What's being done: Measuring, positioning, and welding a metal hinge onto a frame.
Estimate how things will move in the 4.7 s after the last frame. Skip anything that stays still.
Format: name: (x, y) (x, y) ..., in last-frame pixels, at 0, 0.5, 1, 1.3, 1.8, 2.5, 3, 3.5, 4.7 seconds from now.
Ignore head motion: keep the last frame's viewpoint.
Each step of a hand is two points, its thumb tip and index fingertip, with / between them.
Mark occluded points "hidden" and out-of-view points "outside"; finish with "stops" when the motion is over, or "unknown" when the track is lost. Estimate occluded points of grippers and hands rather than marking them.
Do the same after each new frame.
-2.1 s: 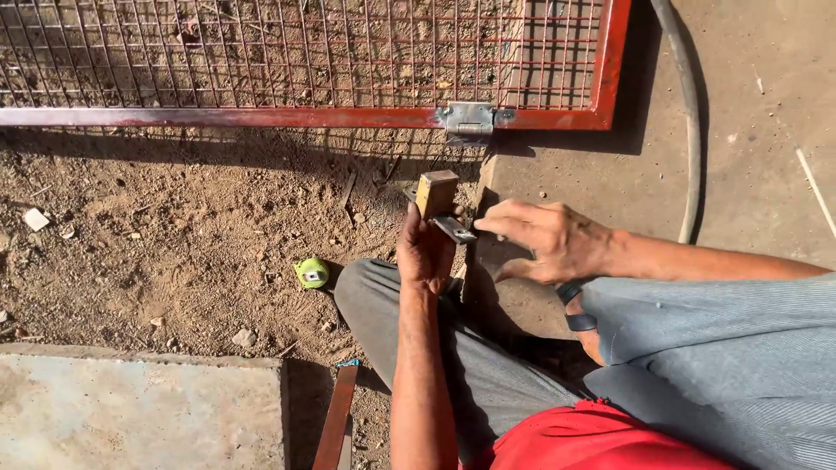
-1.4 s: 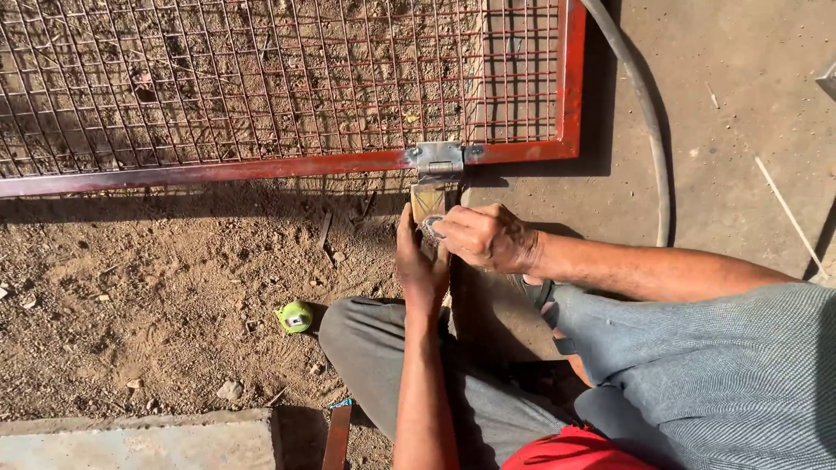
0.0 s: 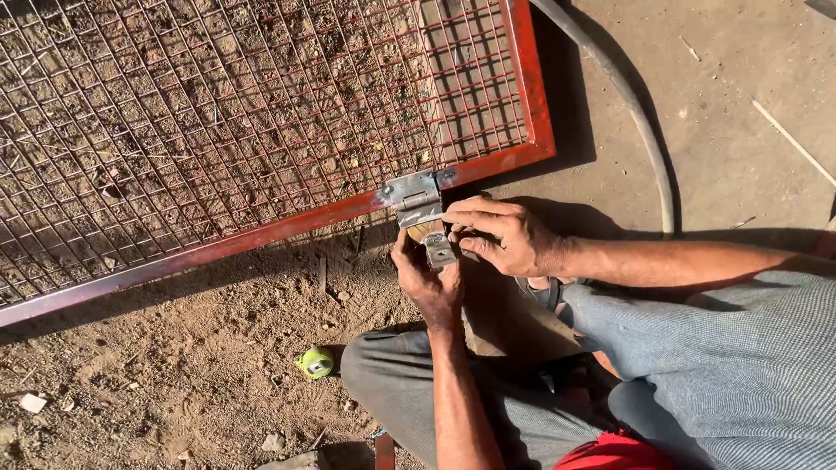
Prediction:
left hand: (450, 242)/(409, 223) (447, 243)/(406, 225) (449, 250)/(394, 235) (445, 251)/(399, 236) (446, 249)/(399, 232) (445, 248)/(398, 231) (455, 248)/(406, 230) (459, 252)/(416, 232) (455, 253)/(417, 236)
right hand: (464, 245)/(444, 216) (465, 244)/(444, 220) (461, 247)/(447, 226) (460, 245)/(449, 226) (462, 245)/(448, 226) (470, 249)/(454, 228) (470, 251)/(448, 228) (490, 250)/(450, 232) (479, 261)/(453, 233)

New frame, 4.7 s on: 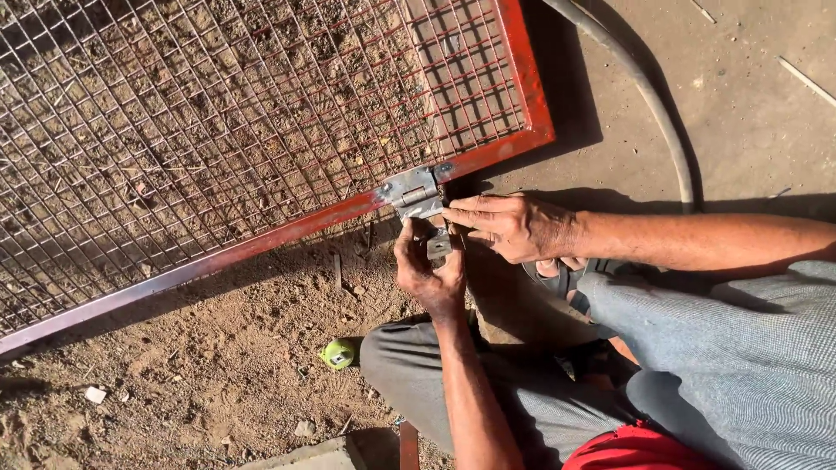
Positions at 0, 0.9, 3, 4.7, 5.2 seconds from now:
metal bracket (short tube with flat plate): (435, 236) (428, 237) (423, 239) (440, 213) (431, 210)
left hand: (452, 232)/(411, 220) (444, 241)/(405, 223) (431, 236)/(389, 227) (453, 214)/(408, 197) (443, 211)/(405, 198)

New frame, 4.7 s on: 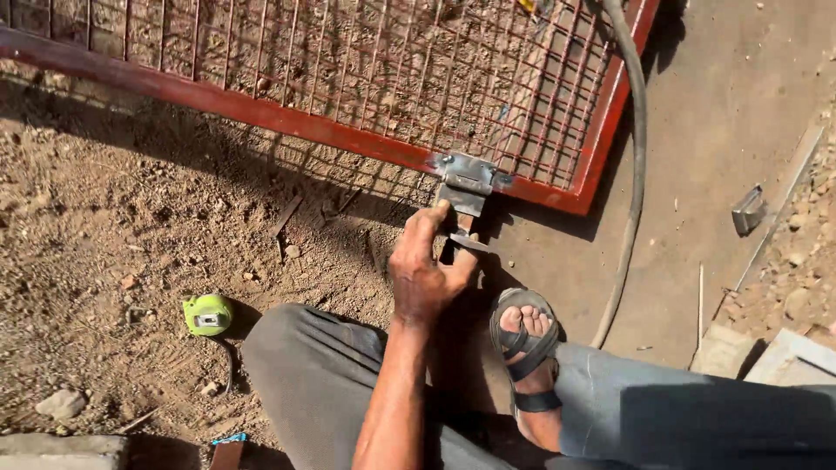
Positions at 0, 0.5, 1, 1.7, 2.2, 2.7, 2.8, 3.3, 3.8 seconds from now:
metal bracket (short tube with flat plate): (464, 232) (443, 228) (428, 224) stops
welding electrode holder with rod: hidden hidden (682, 305) (697, 309) (663, 326) (639, 338) (643, 339) (647, 343) (654, 350)
left hand: (471, 241)/(446, 202) (450, 235)/(428, 203) (432, 230)/(413, 200) (434, 228)/(411, 201) (432, 228)/(410, 198) (432, 225)/(409, 198) stops

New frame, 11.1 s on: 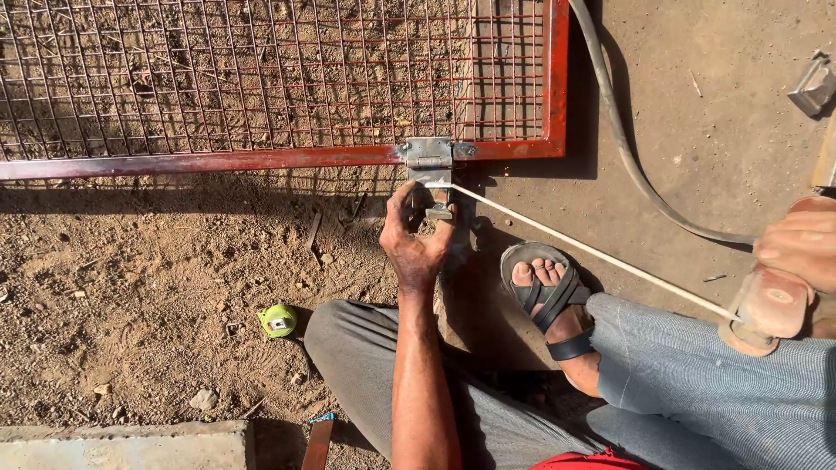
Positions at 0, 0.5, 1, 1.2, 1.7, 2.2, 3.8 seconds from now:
welding electrode holder with rod: hidden hidden (732, 309) (725, 310) (721, 309) (775, 303) (758, 305)
left hand: (445, 204)/(415, 181) (443, 204)/(412, 182) (440, 208)/(417, 188) (440, 206)/(413, 181) (439, 211)/(415, 187) (442, 209)/(411, 182) (436, 223)/(406, 183)

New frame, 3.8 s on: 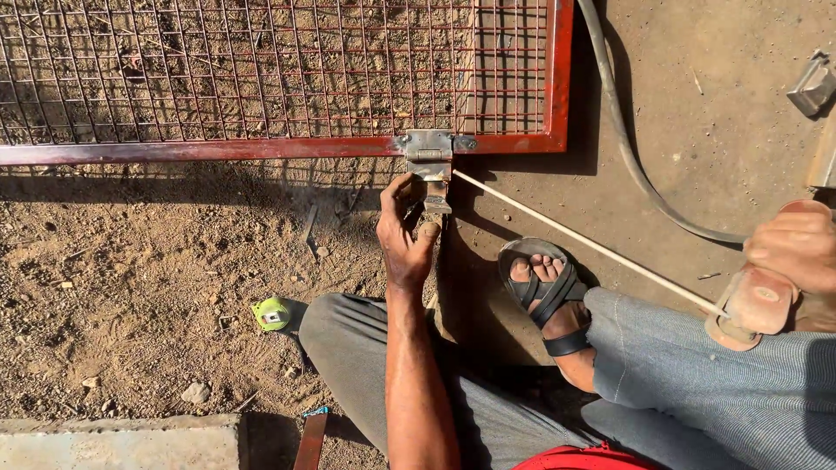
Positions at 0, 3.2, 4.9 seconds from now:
metal bracket (short tube with flat plate): (436, 197) (422, 194) (420, 194)
welding electrode holder with rod: (755, 304) (685, 288) (660, 283)
left hand: (439, 217)/(408, 175) (352, 230)/(347, 189) (348, 235)/(346, 188)
right hand: (784, 269)/(800, 245) (718, 315)/(728, 244) (663, 312)/(666, 251)

